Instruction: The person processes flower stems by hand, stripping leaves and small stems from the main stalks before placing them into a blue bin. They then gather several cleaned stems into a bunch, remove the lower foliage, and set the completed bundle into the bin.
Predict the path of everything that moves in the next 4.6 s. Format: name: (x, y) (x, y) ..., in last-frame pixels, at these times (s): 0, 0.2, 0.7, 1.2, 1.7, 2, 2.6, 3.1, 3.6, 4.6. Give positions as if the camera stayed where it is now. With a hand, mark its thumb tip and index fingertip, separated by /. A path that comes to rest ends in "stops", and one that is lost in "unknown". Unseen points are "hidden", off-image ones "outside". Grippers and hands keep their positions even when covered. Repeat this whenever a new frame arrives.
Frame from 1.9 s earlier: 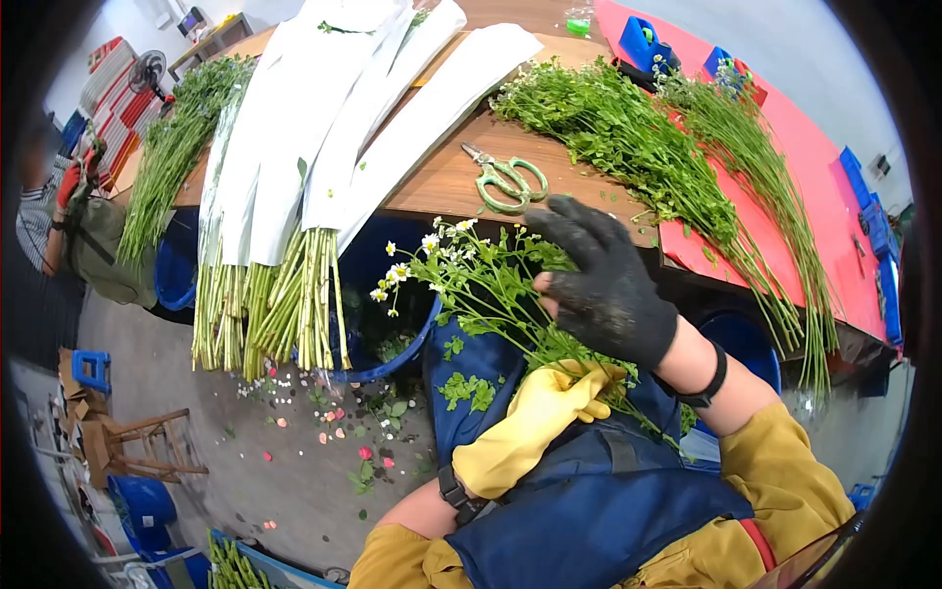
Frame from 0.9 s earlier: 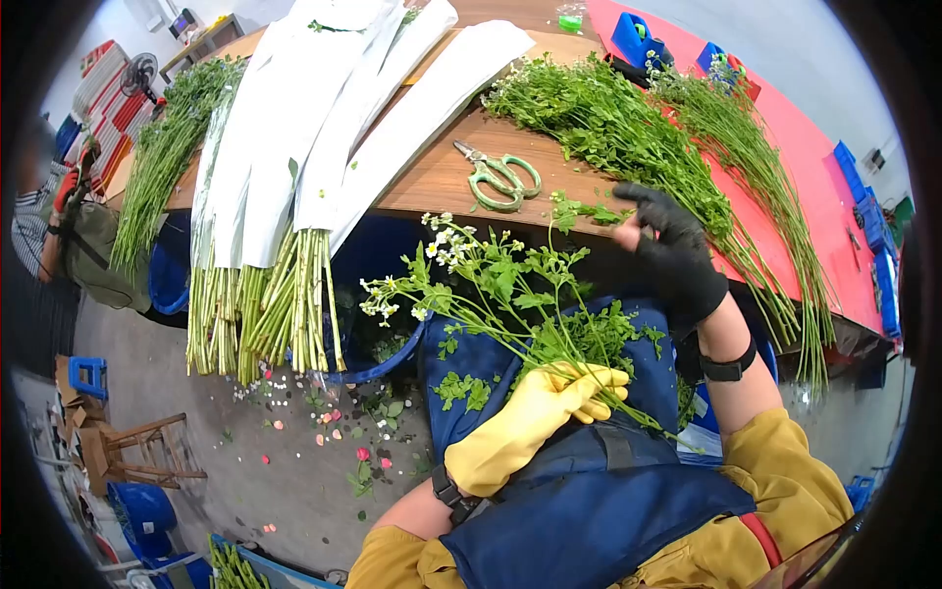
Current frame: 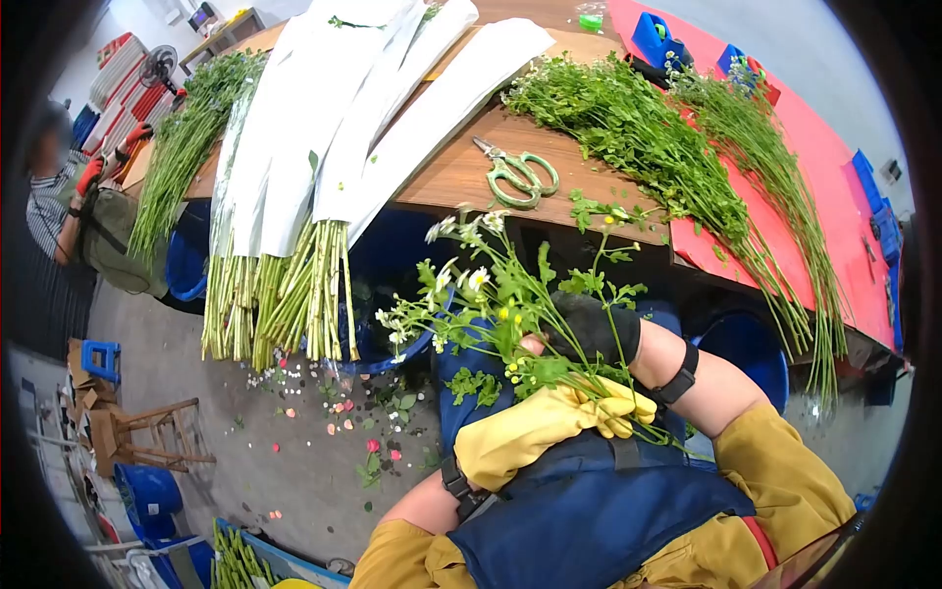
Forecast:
bunch of white daisy-like flower stems: (530, 342) (535, 346) (552, 336) (549, 339) (546, 339) (548, 335) (549, 336) (550, 338) (541, 330) (584, 331)
left hand: (629, 404)/(646, 403) (629, 400)/(645, 402) (635, 401)/(648, 406) (636, 395)/(650, 403) (632, 403)/(645, 405) (635, 401)/(647, 405) (630, 402)/(648, 405) (628, 401)/(648, 401) (618, 367)/(633, 371) (572, 303)/(570, 257)
right hand: (523, 342)/(518, 344) (522, 337)/(517, 331) (558, 291)/(546, 264) (580, 288)/(586, 268) (562, 281)/(548, 240) (556, 291)/(551, 259) (558, 318)/(544, 316) (555, 308)/(549, 306) (623, 296)/(622, 282) (669, 395)/(670, 386)

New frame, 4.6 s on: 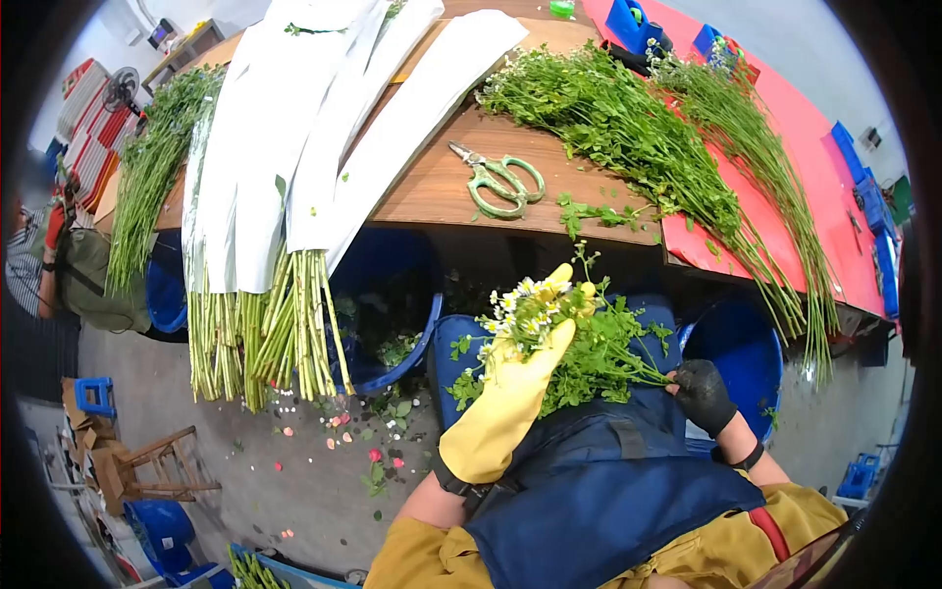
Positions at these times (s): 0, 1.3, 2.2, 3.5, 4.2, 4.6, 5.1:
bunch of white daisy-like flower stems: (581, 342) (790, 158) hidden hidden hidden hidden hidden
bunch of leafy stems with small white flowers: hidden hidden hidden (569, 262) (551, 349) (523, 363) (525, 370)
left hand: (573, 326)/(567, 276) (644, 358)/(628, 325) (613, 359)/(606, 333) (570, 360)/(577, 306) (489, 309)/(499, 269) (442, 313)/(463, 286) (439, 311)/(465, 290)
right hand: (668, 392)/(669, 383) (810, 192)/(814, 190) (789, 235)/(794, 234) (725, 341)/(722, 337) (585, 371)/(589, 340) (566, 379)/(562, 367) (562, 398)/(558, 386)

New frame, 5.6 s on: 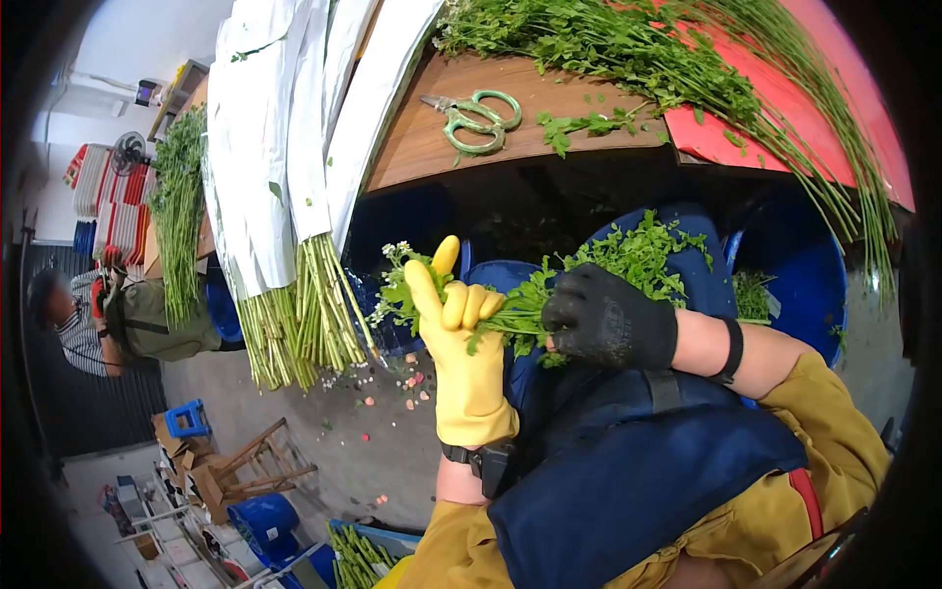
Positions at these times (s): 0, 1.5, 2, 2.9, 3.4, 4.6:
bunch of leafy stems with small white flowers: (533, 314) (503, 331) (508, 307) (512, 306) (502, 317) (504, 318)
left hand: (408, 274)/(448, 243) (364, 302)/(380, 269) (364, 312)/(398, 268) (453, 248)/(463, 217) (417, 268)/(433, 232) (380, 285)/(389, 252)
right hand: (565, 347)/(562, 337) (605, 327)/(605, 300) (615, 321)/(612, 293) (543, 337)/(537, 293) (599, 335)/(588, 302) (690, 335)/(696, 327)

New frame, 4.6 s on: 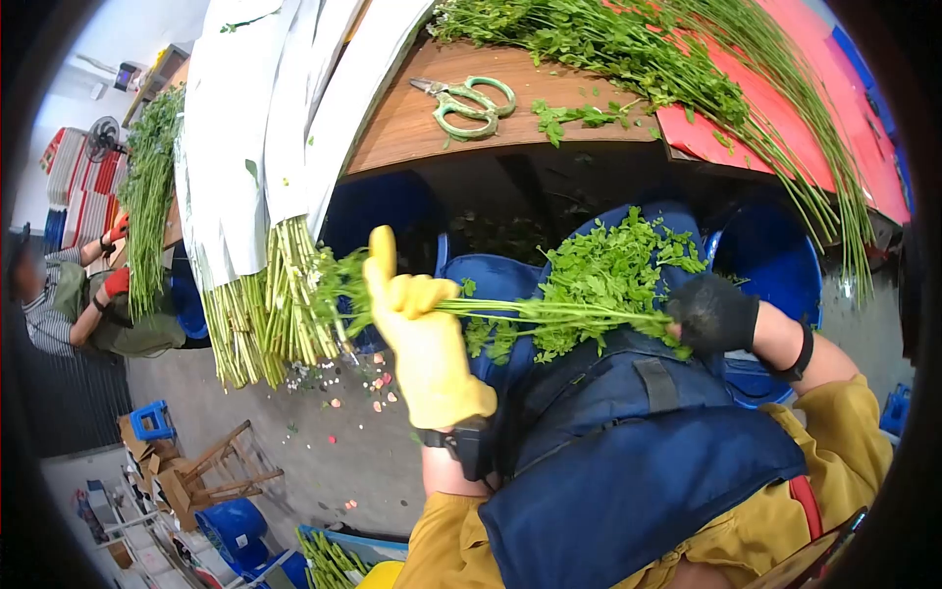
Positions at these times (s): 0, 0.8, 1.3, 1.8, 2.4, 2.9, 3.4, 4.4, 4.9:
bunch of leafy stems with small white flowers: (493, 308) (505, 316) (517, 295) (533, 284) (530, 248) (524, 238) (513, 254) (506, 266) (508, 271)
left hand: (362, 270)/(373, 235) (407, 261)/(423, 226) (377, 245)/(395, 199) (384, 229)/(407, 187) (569, 270)/(585, 246) (570, 270)/(588, 261) (565, 281)/(582, 268) (587, 300)/(616, 288) (588, 299)/(619, 286)
right hand: (677, 327)/(683, 320) (620, 321)/(608, 301) (671, 316)/(679, 307) (722, 326)/(725, 281) (653, 312)/(656, 305) (566, 252)/(558, 231) (545, 267)/(543, 250) (560, 216)/(548, 205) (510, 236)/(508, 240)

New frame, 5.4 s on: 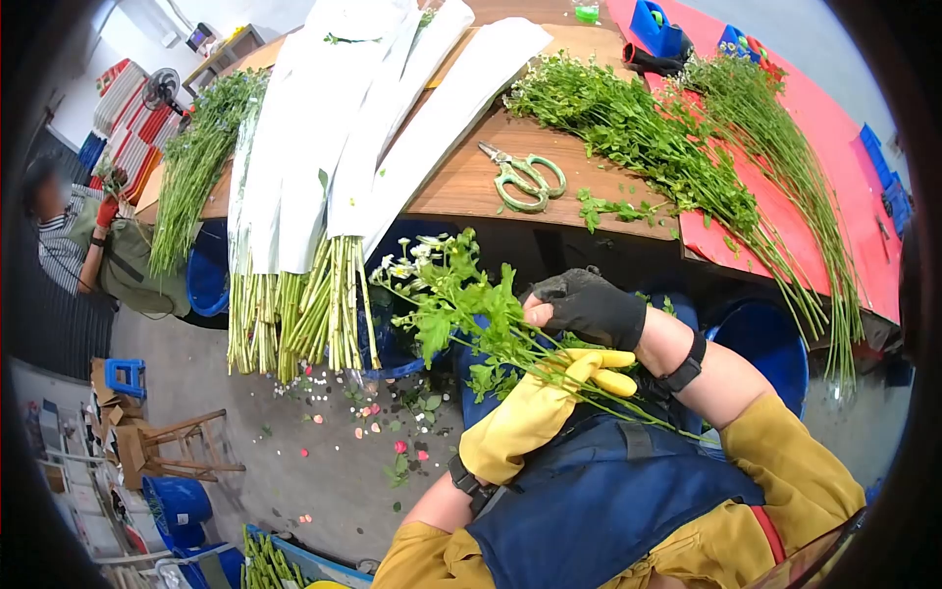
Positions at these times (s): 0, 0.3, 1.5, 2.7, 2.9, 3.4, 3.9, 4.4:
left hand: (594, 356)/(620, 359) (559, 348)/(583, 339) (585, 377)/(606, 365) (583, 371)/(606, 365) (585, 372)/(611, 368) (591, 376)/(615, 371) (587, 379)/(615, 376) (571, 336)/(588, 335)
right hand: (529, 315)/(526, 321) (534, 310)/(537, 317) (528, 331)/(531, 305) (553, 286)/(557, 283) (556, 264)/(556, 267) (519, 288)/(498, 268) (512, 244)/(512, 235) (578, 320)/(575, 307)

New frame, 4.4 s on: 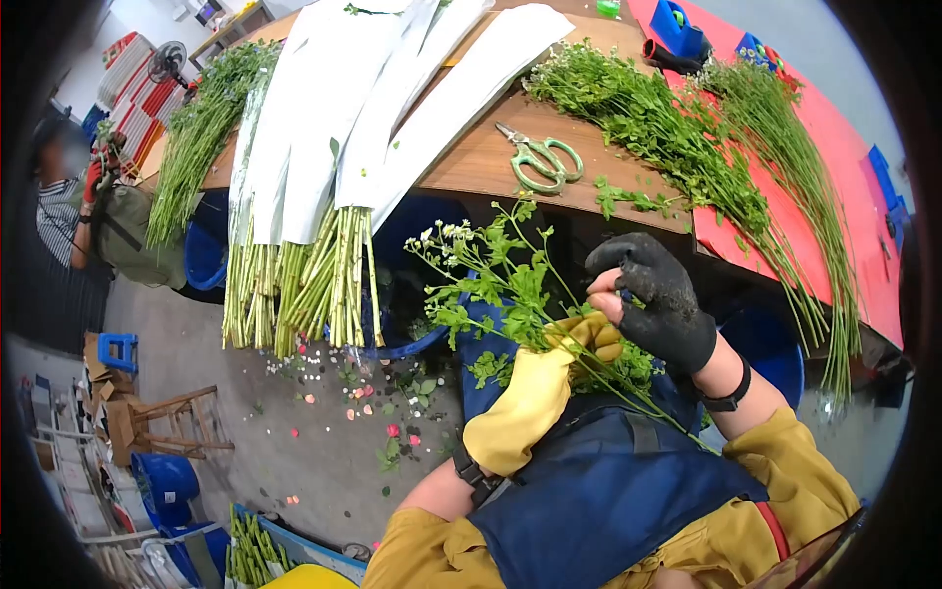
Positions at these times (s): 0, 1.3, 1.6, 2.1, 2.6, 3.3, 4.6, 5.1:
bunch of leafy stems with small white flowers: (548, 321) (567, 319) (567, 311) (574, 311) (584, 317) (578, 313) stops
left hand: (585, 321)/(600, 322) (605, 341)/(607, 323) (599, 323)/(607, 309) (614, 324)/(621, 315) (607, 343)/(616, 302) (553, 294)/(572, 297) (586, 305)/(588, 311) (587, 324)/(588, 319)
right hand: (597, 304)/(595, 290) (571, 303)/(543, 288) (582, 257)/(576, 241) (591, 238)/(599, 203) (603, 331)/(593, 313) (647, 361)/(656, 339) (586, 249)/(595, 239) (574, 304)/(574, 286)

